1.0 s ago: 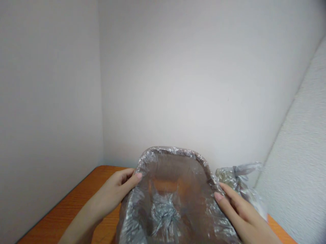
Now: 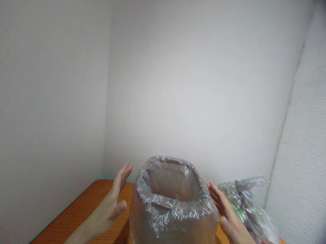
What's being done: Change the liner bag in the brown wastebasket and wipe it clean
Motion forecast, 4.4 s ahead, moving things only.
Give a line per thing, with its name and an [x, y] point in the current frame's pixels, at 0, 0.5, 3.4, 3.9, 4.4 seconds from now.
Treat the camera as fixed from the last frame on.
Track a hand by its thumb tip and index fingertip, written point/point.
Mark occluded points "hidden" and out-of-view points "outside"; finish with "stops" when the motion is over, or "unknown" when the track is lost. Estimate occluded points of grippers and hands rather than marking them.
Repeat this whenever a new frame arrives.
brown wastebasket: [173, 211] [171, 210] [180, 216] [165, 209] [153, 203]
empty translucent gray liner bag: [173, 200] [171, 198] [181, 199] [165, 192] [152, 187]
translucent bag filled with trash: [249, 213] [249, 213] [249, 213] [240, 212] [217, 217]
left hand: [125, 197]/[129, 167] [149, 220]/[140, 172] [169, 241]/[171, 214] unknown
right hand: [218, 210]/[210, 183] [195, 226]/[187, 200] unknown

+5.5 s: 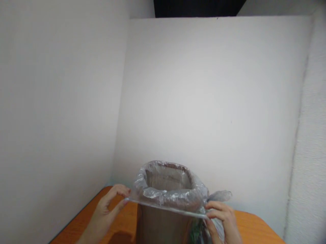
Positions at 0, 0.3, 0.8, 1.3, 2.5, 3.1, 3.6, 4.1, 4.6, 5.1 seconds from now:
empty translucent gray liner bag: [169, 190] [169, 175] [167, 179] [167, 178] [127, 147] [125, 158] [126, 162] [119, 155] [121, 153] [121, 146]
left hand: [127, 198]/[127, 201] [143, 152]/[140, 158] [152, 163]/[151, 165] unknown
right hand: [207, 220]/[205, 220] [196, 158]/[197, 160] [179, 170]/[180, 174] [179, 165]/[179, 166] [128, 146]/[131, 145] [125, 152]/[128, 152] unknown

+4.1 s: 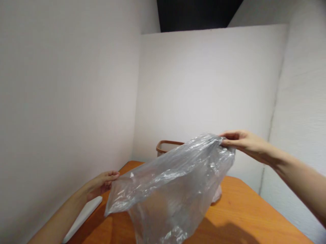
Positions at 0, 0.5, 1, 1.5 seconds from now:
empty translucent gray liner bag: [173, 188] [177, 175] [181, 154] [181, 148]
left hand: [122, 176]/[119, 176] [135, 144]/[133, 145] [177, 131]/[176, 129] [186, 138]/[189, 137]
right hand: [219, 143]/[214, 142] [203, 135]/[206, 136] [189, 136]/[188, 134] [183, 136]/[184, 136]

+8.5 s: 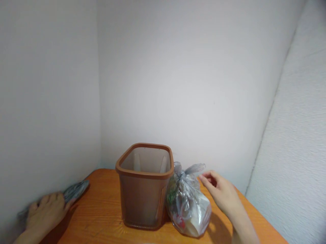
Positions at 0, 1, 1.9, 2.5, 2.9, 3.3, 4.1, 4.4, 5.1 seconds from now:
brown wastebasket: [145, 186] [145, 186] [142, 172] [133, 180] stops
empty translucent gray liner bag: [61, 198] outside stops
translucent bag filled with trash: [187, 203] [182, 191] [184, 138] [136, 147] [142, 159] [145, 160] [148, 166] [145, 165] [144, 167]
left hand: [72, 198]/[67, 203] [125, 160]/[132, 160] [129, 159]/[129, 173] [111, 147]/[114, 146] [142, 145]/[143, 144] [141, 146]/[141, 146] [143, 156]/[143, 156] [145, 154]/[143, 158] [142, 155]/[142, 155]
right hand: [200, 175]/[201, 181] [180, 176]/[180, 176] [189, 112]/[191, 114] [148, 124]/[148, 126] [146, 145]/[144, 144] [148, 153]/[147, 151] [154, 155]/[154, 159] [151, 160]/[148, 153] [154, 154]/[153, 154]

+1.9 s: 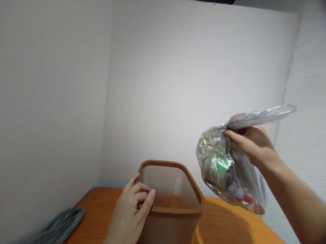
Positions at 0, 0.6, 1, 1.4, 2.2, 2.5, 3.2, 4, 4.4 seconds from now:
brown wastebasket: [169, 209] [170, 231] stops
translucent bag filled with trash: [230, 166] [165, 176] [169, 189] [172, 190] [176, 200] [172, 197] [171, 201] [167, 198] [163, 197]
left hand: [154, 192]/[153, 212] [133, 177]/[134, 172] [165, 169]/[165, 167] [165, 171]/[163, 171] [169, 185]/[167, 184] [171, 183]/[167, 187] [167, 184]/[165, 183] [160, 180]/[158, 180] [159, 177]/[157, 178]
right hand: [225, 130]/[225, 133] [175, 144]/[174, 146] [173, 170]/[171, 169] [175, 181]/[174, 179] [182, 184]/[182, 189] [179, 191]/[174, 181] [184, 183]/[183, 184] [183, 183]/[185, 181] [174, 185]/[178, 189]

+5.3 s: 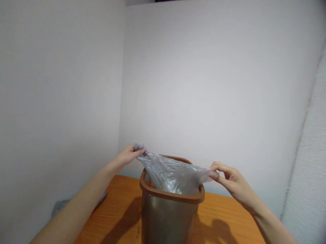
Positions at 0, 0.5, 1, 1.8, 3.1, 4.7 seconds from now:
translucent bag filled with trash: [173, 178] [173, 178] [169, 194] [170, 189] [172, 181] [173, 186]
left hand: [148, 150]/[148, 156] [158, 166]/[157, 159] [133, 210]/[142, 214] [143, 155]/[141, 158] [146, 164]/[146, 167] [131, 209]/[133, 205]
right hand: [208, 173]/[207, 179] [198, 175]/[197, 174] unknown

